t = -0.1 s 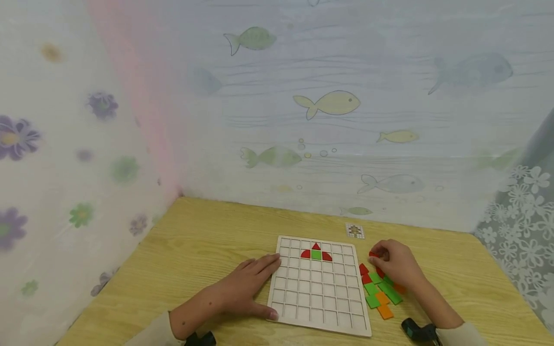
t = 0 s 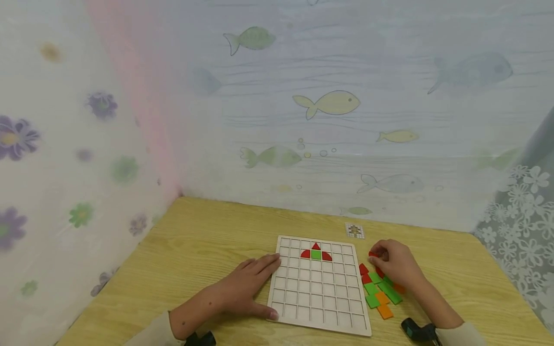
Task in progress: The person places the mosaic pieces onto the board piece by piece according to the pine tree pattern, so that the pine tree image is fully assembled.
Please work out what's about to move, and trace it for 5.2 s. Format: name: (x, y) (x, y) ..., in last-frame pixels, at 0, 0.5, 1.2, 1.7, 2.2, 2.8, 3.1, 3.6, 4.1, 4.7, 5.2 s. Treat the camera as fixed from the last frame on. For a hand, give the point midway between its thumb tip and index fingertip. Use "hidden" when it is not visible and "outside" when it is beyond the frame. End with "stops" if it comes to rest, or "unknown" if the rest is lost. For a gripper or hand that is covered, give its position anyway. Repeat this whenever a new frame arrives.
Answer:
red quarter-circle tile: (375, 256) (373, 254) (367, 253) (356, 255) (346, 260) (339, 264) (338, 265) stops
right hand: (366, 258) (370, 254) (362, 254) (351, 256) (343, 259) (334, 262) (334, 263) (333, 265) (341, 264) (360, 258) (371, 257)

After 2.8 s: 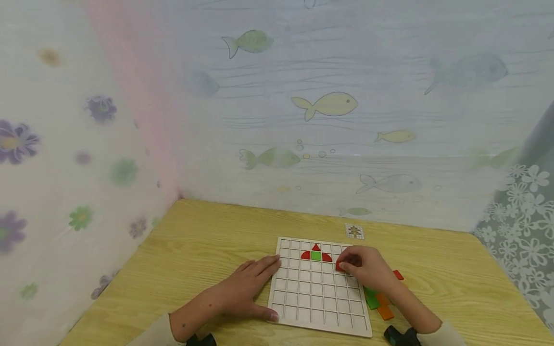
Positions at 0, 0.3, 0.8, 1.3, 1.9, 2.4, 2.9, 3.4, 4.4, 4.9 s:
right hand: (335, 264) (335, 266) (335, 268) (342, 267) (361, 260) (373, 259) (374, 263) stops

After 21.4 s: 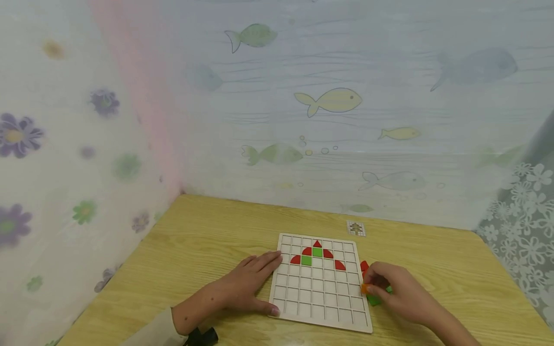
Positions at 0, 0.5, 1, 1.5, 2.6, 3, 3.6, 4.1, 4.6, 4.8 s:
orange square tile: (366, 288) (346, 274) (327, 263) (319, 260) stops
right hand: (361, 287) (343, 272) (326, 261) (317, 258) (316, 263) (329, 260) (359, 274) (368, 297) (368, 303) (370, 305)

